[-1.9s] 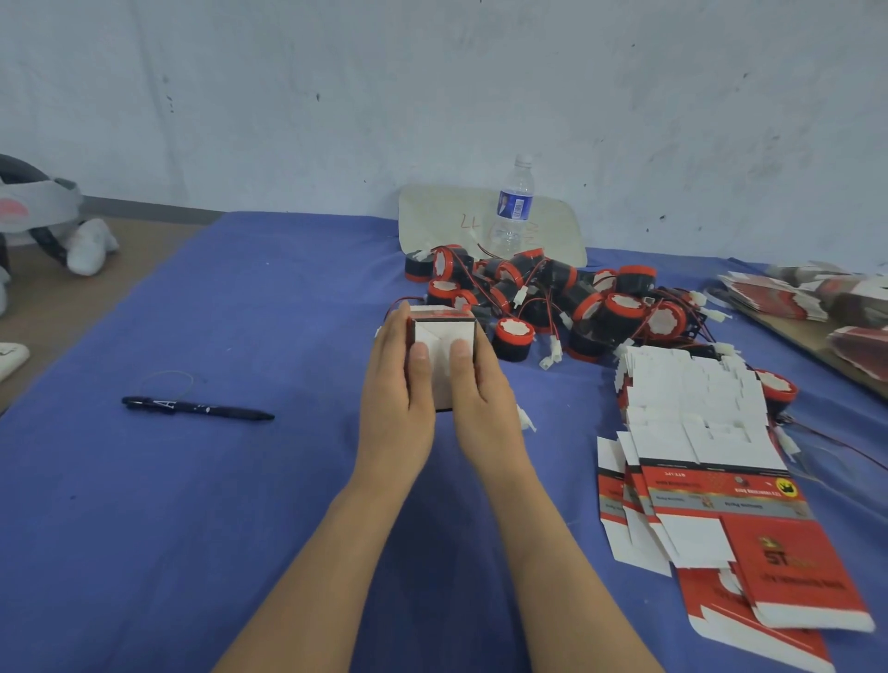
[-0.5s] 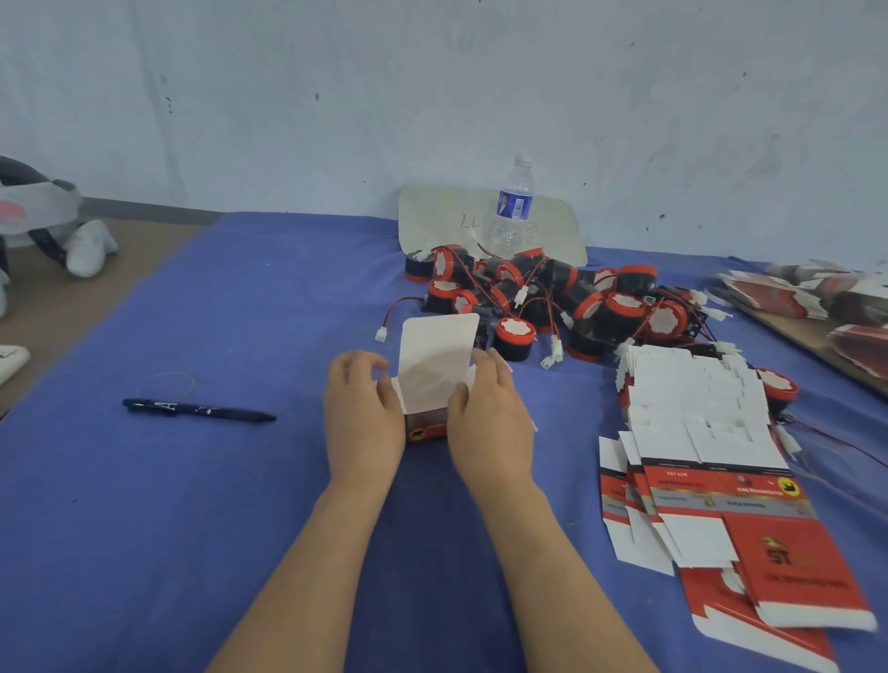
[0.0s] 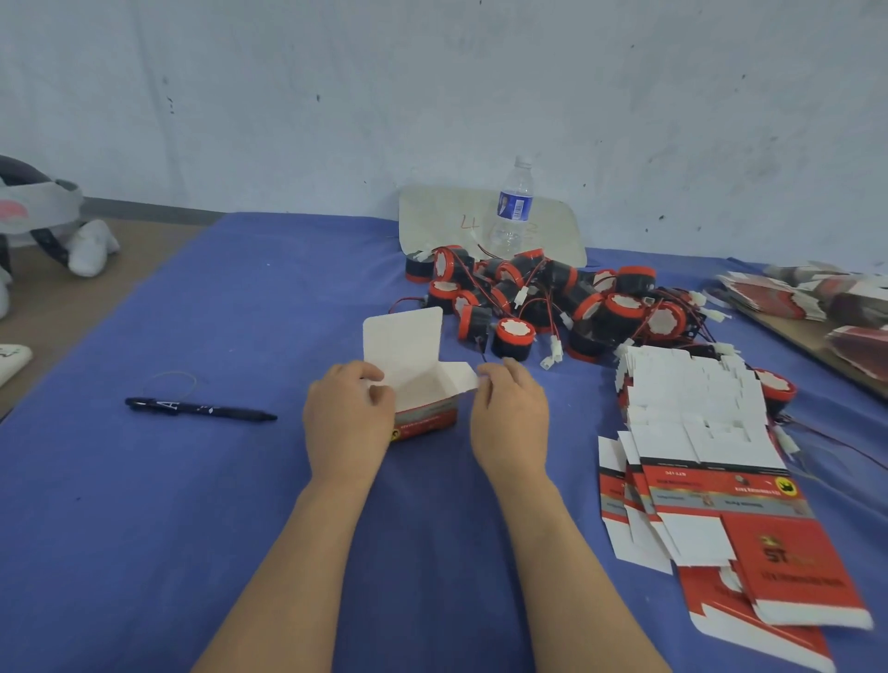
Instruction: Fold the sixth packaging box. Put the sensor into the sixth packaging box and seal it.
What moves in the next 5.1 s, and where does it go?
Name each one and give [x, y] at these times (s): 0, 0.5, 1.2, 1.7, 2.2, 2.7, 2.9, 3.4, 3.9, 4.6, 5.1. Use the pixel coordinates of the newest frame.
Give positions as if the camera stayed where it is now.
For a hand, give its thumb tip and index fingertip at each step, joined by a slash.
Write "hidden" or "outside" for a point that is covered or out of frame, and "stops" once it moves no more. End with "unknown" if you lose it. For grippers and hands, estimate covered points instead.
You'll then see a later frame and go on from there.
red and white packaging box: [416, 395] [394, 377] [414, 390] [425, 401] stops
round red and black wired sensor: [475, 325] [486, 365] [523, 299] [419, 389] stops
left hand: [373, 384]/[378, 372] [351, 380]/[357, 358] [360, 360]/[377, 362] [378, 356]/[403, 364] [422, 382]/[402, 372] [422, 379]/[402, 370] [422, 381]/[404, 370] [421, 380]/[403, 372] [422, 380]/[404, 369] [422, 380]/[403, 371] [423, 381]/[395, 366]
right hand: [488, 381]/[479, 376] [610, 382]/[596, 370] [518, 295]/[550, 281] [433, 365]/[426, 365] [522, 347]/[525, 343] [468, 353]/[442, 347] [454, 378]/[436, 349] [471, 370]/[452, 376] [438, 368]/[453, 390] [458, 377]/[453, 364] [460, 379]/[467, 354]

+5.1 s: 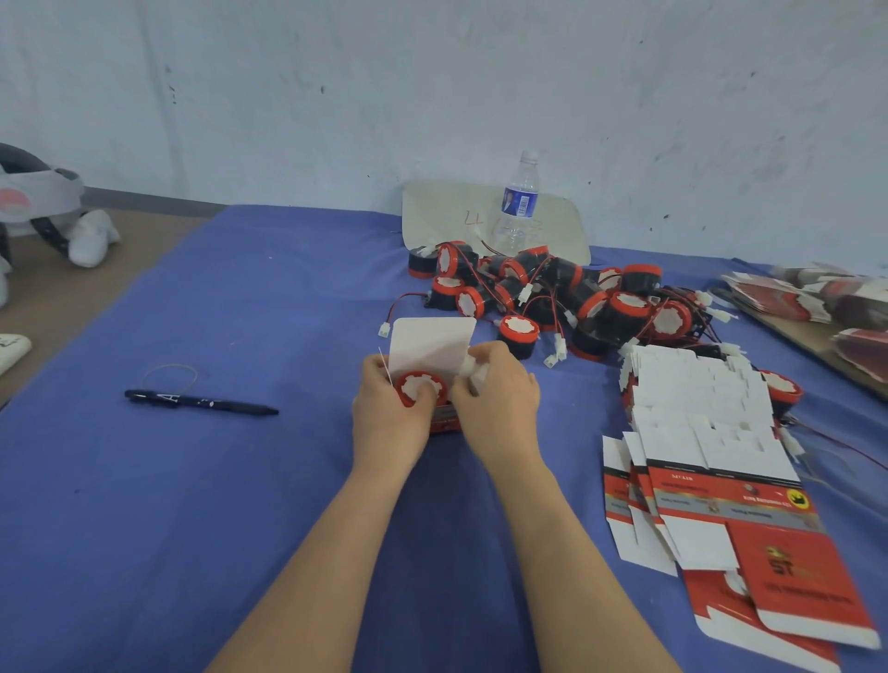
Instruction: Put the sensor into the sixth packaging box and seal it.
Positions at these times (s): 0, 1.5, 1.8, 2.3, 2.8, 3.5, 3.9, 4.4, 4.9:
red and white packaging box: [434, 398] [438, 400] [441, 399] [451, 395] [441, 397] [446, 410] stops
round red and black wired sensor: [422, 389] [424, 391] [428, 392] [443, 386] hidden hidden hidden hidden hidden
left hand: [426, 377]/[399, 361] [429, 380]/[410, 337] [433, 382]/[412, 336] [419, 363]/[436, 358] [415, 379]/[394, 346] [448, 410]/[450, 376] [442, 389]/[445, 368] [443, 399]/[448, 378] [425, 393]/[435, 361]
right hand: [464, 376]/[471, 350] [456, 382]/[432, 377] [450, 385]/[451, 374] [473, 378]/[493, 361] [451, 380]/[443, 379] [456, 407]/[446, 366] [457, 391]/[447, 367] [457, 402]/[446, 374] [468, 388]/[468, 367]

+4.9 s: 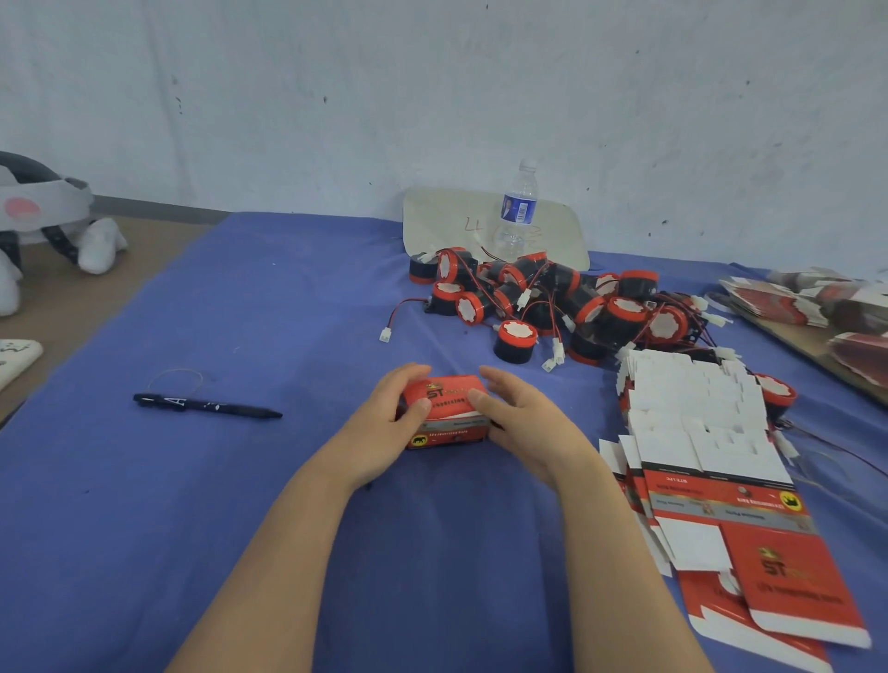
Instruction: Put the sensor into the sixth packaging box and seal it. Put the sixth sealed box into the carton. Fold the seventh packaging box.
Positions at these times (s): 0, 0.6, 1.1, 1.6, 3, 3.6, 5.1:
red and white packaging box: [447, 411] [529, 348] hidden hidden hidden hidden hidden
red and white packaging box: [726, 516] [726, 516] [726, 516] [726, 516] [758, 497] [623, 340] [468, 389]
left hand: [424, 396]/[434, 365] [512, 334]/[488, 285] unknown
right hand: [467, 392]/[467, 371] [557, 344]/[557, 317] unknown

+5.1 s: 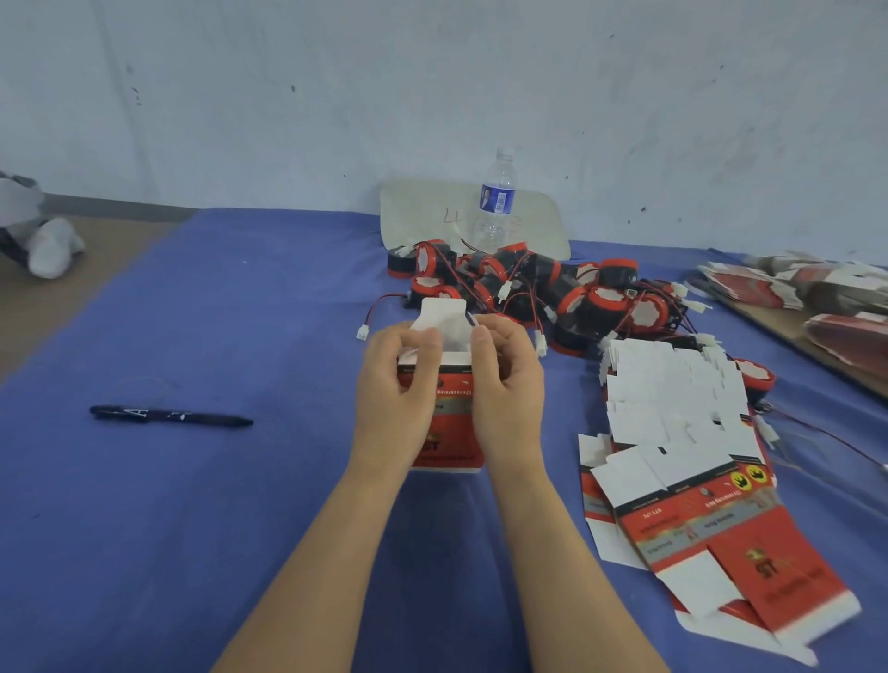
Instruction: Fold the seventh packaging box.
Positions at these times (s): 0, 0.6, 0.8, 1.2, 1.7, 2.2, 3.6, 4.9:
red and white packaging box: [445, 389] [442, 392] [447, 392] [441, 392] [439, 398] [437, 397] [434, 350] [430, 383]
left hand: [430, 329]/[441, 336] [400, 349]/[428, 323] [408, 350]/[434, 322] [420, 350]/[430, 356] [374, 323]/[418, 331] [369, 316]/[419, 329] [383, 322]/[392, 294] [395, 353]/[412, 371]
right hand: [480, 332]/[469, 320] [466, 326]/[439, 370] [467, 334]/[441, 369] [468, 328]/[477, 290] [443, 361]/[434, 350] [427, 376]/[420, 359] [466, 324]/[478, 297] [411, 419]/[418, 419]

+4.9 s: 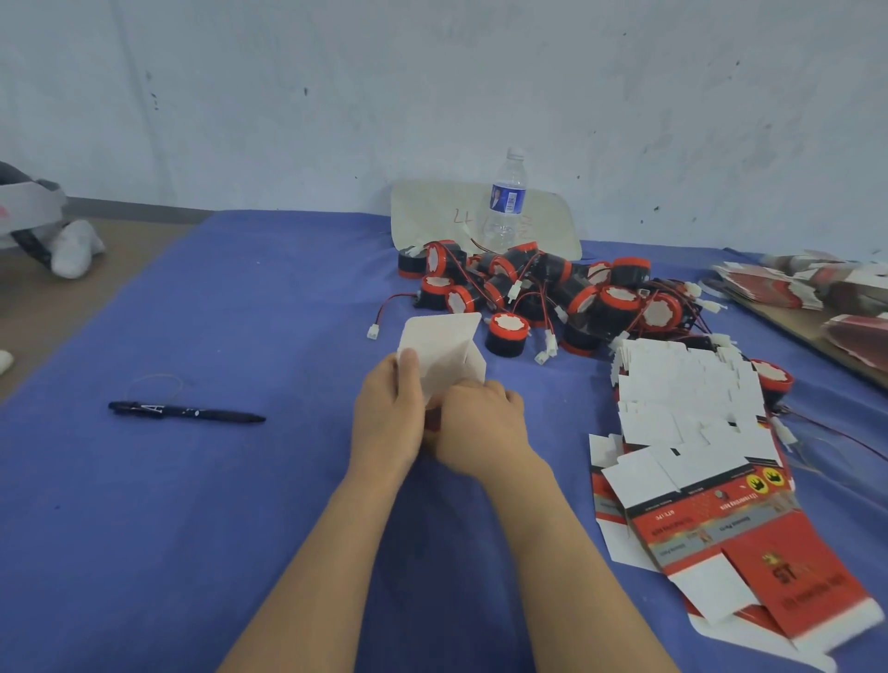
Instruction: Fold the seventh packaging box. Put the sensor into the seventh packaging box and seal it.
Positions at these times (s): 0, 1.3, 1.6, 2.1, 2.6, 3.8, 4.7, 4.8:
red and white packaging box: [440, 382] [433, 388] [451, 411] [449, 413] [440, 356] [406, 359] [451, 383] [437, 387]
round red and black wired sensor: [506, 334] [506, 334] [506, 334] [506, 334] [506, 334] [494, 324] [496, 304] [460, 360]
left hand: [405, 352]/[421, 369] [377, 379]/[397, 352] [421, 331]/[415, 385] [407, 349]/[410, 370] [406, 322]/[433, 338] [440, 368]/[391, 360] [478, 413]/[459, 379] [469, 416]/[447, 388]
right hand: [420, 417]/[427, 418] [407, 396]/[440, 384] [488, 327]/[481, 357] [475, 348]/[483, 375] [500, 350]/[491, 350] [490, 347]/[491, 318] [465, 320]/[502, 275] [433, 369]/[458, 330]

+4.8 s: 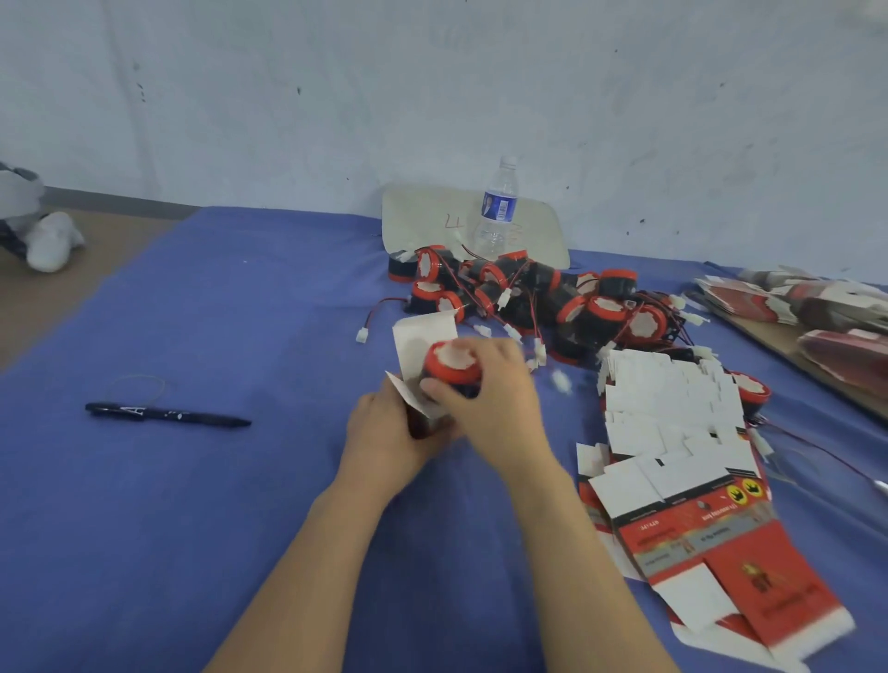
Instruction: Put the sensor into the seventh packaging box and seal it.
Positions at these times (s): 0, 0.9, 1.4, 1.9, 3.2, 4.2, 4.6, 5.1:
red and white packaging box: [427, 393] [429, 402] [444, 417] [444, 416] [442, 417] [439, 418] [442, 418] [448, 417]
round red and black wired sensor: [454, 368] [429, 397] [430, 409] stops
left hand: [459, 423]/[438, 394] [464, 422]/[442, 395] [443, 402]/[429, 385] [449, 397]/[427, 384] [442, 397]/[422, 385] [445, 399]/[418, 386] [456, 399]/[426, 387] [449, 401]/[418, 386]
right hand: [425, 375]/[450, 336] [445, 389]/[446, 397] [530, 368]/[515, 334] [489, 352]/[483, 346] [480, 373]/[474, 358] [471, 382]/[467, 394] [479, 400]/[475, 410] [477, 405]/[486, 396]

